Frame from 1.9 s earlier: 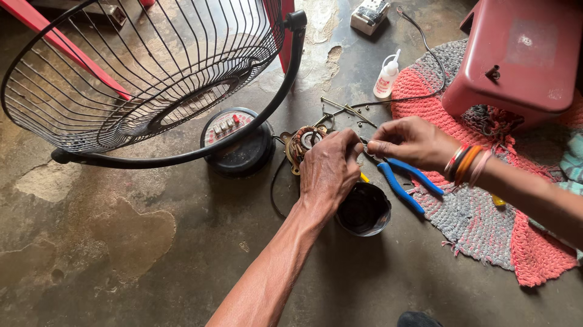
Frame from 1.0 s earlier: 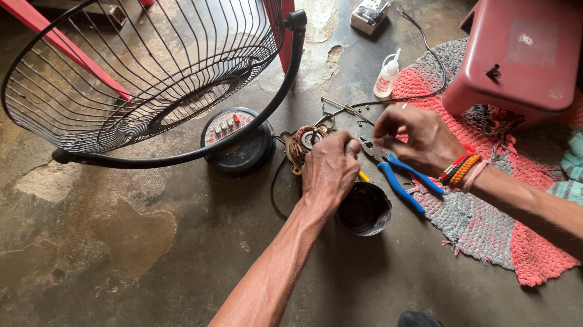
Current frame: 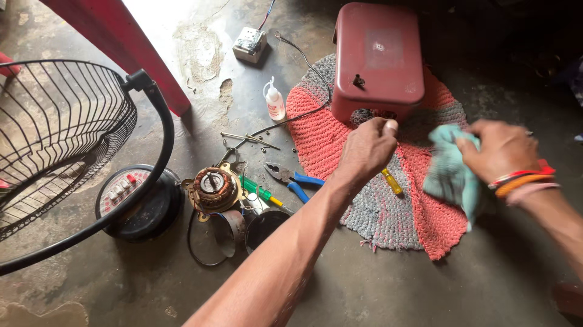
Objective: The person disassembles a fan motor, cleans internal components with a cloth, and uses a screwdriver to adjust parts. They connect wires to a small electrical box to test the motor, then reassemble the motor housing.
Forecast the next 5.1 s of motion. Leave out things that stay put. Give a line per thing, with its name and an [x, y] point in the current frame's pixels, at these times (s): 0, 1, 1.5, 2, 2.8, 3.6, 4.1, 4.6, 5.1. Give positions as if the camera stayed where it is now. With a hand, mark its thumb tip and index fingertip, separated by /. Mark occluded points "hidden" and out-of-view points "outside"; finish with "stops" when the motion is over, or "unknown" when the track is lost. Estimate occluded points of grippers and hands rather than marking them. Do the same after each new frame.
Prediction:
teal cleaning cloth: [453, 173] [255, 184] [143, 214] [129, 239] [208, 153] [112, 229] [117, 234] [123, 216] [123, 216]
left hand: [392, 120]/[388, 123] [257, 144]/[260, 152] [137, 181]/[173, 167] [140, 189]/[196, 185] [170, 185]/[155, 164] [135, 222]/[175, 218] [147, 225]/[120, 219] [196, 188]/[198, 182] [199, 190]/[197, 179]
right hand: [459, 141]/[475, 125] [286, 136]/[265, 150] [228, 183]/[227, 199] [196, 213]/[194, 215] [228, 137]/[221, 138] [154, 238]/[141, 214] [179, 229]/[169, 217] [210, 181]/[205, 171] [215, 180]/[205, 172]

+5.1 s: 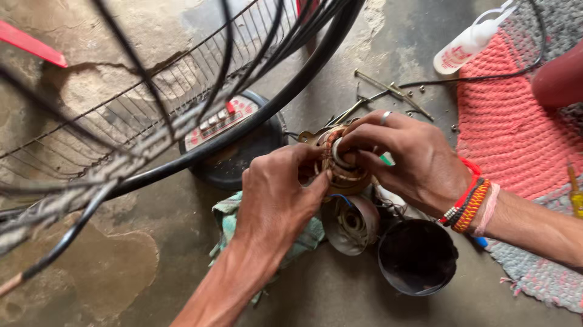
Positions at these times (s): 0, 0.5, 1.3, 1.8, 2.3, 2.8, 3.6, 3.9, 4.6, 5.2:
fan motor with copper windings: [343, 159] [344, 155] [343, 143] [348, 145] [348, 148] [348, 150] [350, 149] [348, 148] [347, 148] [353, 152]
left hand: [331, 169]/[323, 146] [311, 157]/[320, 146] [320, 159]/[322, 139] [331, 167]/[332, 157] [336, 177]/[336, 168] [332, 177]/[332, 168] [323, 173]/[331, 162] [326, 178]/[327, 169] [327, 175]/[322, 163] [345, 158]/[325, 135]
right hand: [356, 158]/[345, 142] [357, 156]/[347, 136] [344, 165]/[348, 141] [353, 165]/[355, 145] [361, 170]/[360, 152] [369, 168]/[361, 152] [368, 168]/[360, 152] [358, 184]/[357, 160] [361, 183]/[360, 159] [372, 158]/[365, 120]

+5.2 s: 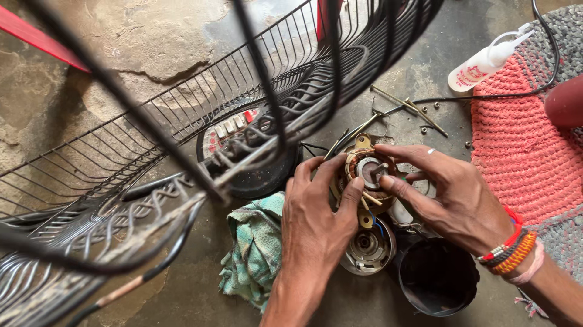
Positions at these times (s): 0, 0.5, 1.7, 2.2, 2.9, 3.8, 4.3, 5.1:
fan motor with copper windings: [366, 174] [361, 181] [350, 159] stops
left hand: [361, 181]/[340, 158] [356, 202]/[337, 182] [364, 176]/[304, 147] [366, 176]/[310, 150] [342, 168]/[308, 158] [340, 168]/[309, 158] [334, 174]/[308, 157] [342, 177]/[310, 160]
right hand: [387, 183]/[380, 145] [381, 191]/[377, 143] [373, 157]/[368, 129] [378, 155]/[373, 132] [386, 155]/[376, 137] [378, 178]/[373, 142] [379, 185]/[373, 143] [385, 183]/[376, 144]

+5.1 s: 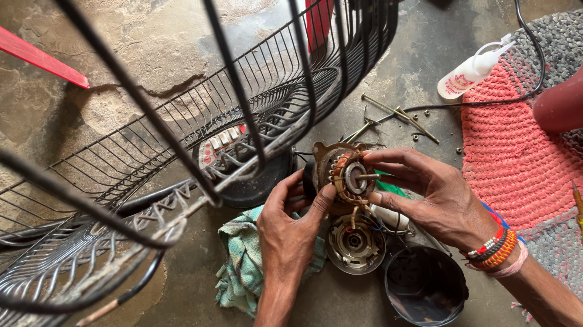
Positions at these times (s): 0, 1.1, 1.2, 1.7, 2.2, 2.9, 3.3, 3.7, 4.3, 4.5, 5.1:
fan motor with copper windings: [345, 175] [354, 176] [355, 176] [354, 176] [353, 179] [347, 175] [344, 178] [347, 179] [343, 186] stops
left hand: [334, 193]/[305, 176] [353, 205]/[347, 188] [353, 207]/[346, 190] [353, 206]/[346, 189] [347, 220]/[346, 203] [336, 204]/[329, 183] [340, 205]/[319, 175] [333, 200]/[311, 168] [320, 200]/[299, 170] [320, 198]/[300, 175] [323, 185]/[303, 169]
right hand: [377, 198]/[368, 160] [387, 197]/[376, 184] [387, 197]/[376, 184] [387, 197]/[376, 183] [387, 201]/[376, 186] [377, 188]/[369, 177] [374, 186]/[366, 175] [388, 185]/[384, 161] [401, 218]/[392, 205] [404, 215]/[395, 205] [405, 199]/[399, 202]

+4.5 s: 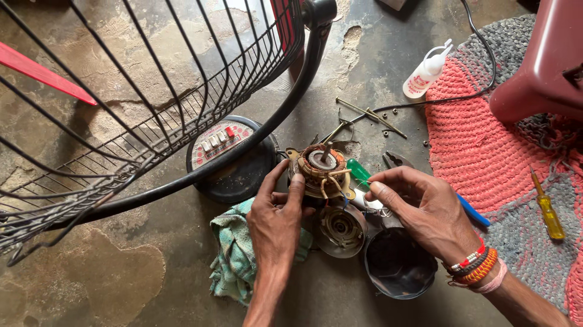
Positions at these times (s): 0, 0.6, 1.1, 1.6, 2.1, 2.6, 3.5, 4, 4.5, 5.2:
fan motor with copper windings: [321, 169] [321, 166] [333, 158] [333, 153] stops
left hand: [299, 177]/[283, 161] [300, 165]/[286, 156] [324, 145]/[299, 144] [342, 169]/[328, 159] [335, 158]/[326, 159] [328, 161]/[325, 154] [323, 161]/[329, 150] [323, 160]/[328, 149] [322, 161]/[328, 149] [319, 160]/[319, 132]
right hand: [376, 189]/[370, 183] [377, 176]/[374, 180] [363, 180]/[366, 175] [365, 177]/[368, 179] [368, 173]/[365, 181] [373, 168]/[366, 179] [383, 161]/[371, 174] [402, 149]/[383, 162] [407, 146]/[389, 152] [407, 145]/[388, 149]

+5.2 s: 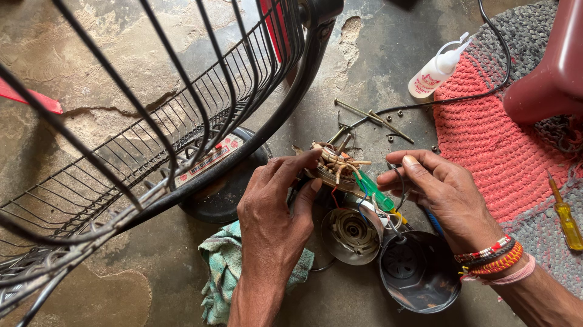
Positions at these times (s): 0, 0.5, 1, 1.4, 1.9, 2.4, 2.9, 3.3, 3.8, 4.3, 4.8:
round metal motor end cover: [352, 234] [352, 234] [352, 234] [352, 234] [352, 234] [355, 253] [326, 244] [327, 243] [331, 239] [336, 239] [332, 245]
black plastic motor housing cup: [420, 272] [420, 272] [420, 272] [420, 272] [420, 272] [422, 284] [408, 287] [411, 281] [408, 290] stops
white cylindrical capacitor with wires: [374, 210] [374, 210] [374, 210] [374, 210] [374, 210] [374, 210] [374, 210] [374, 210] [350, 235] [362, 264] [360, 265]
left hand: [317, 183]/[315, 152] [322, 185]/[313, 149] [321, 184]/[314, 149] [321, 184]/[314, 148] [327, 222]/[306, 201] [348, 282]/[343, 268] [319, 273]/[312, 250] [314, 270]/[310, 248] [318, 268]/[309, 243] [321, 266]/[311, 238] [318, 270]/[310, 242]
right hand: [410, 158]/[389, 160] [397, 167]/[384, 163] [397, 169]/[381, 161] [397, 169]/[383, 161] [404, 246]/[409, 188] [435, 251]/[424, 214] [420, 255]/[402, 225] [416, 244]/[401, 212] [380, 235]/[373, 211] [382, 241]/[363, 220] [410, 228]/[384, 198]

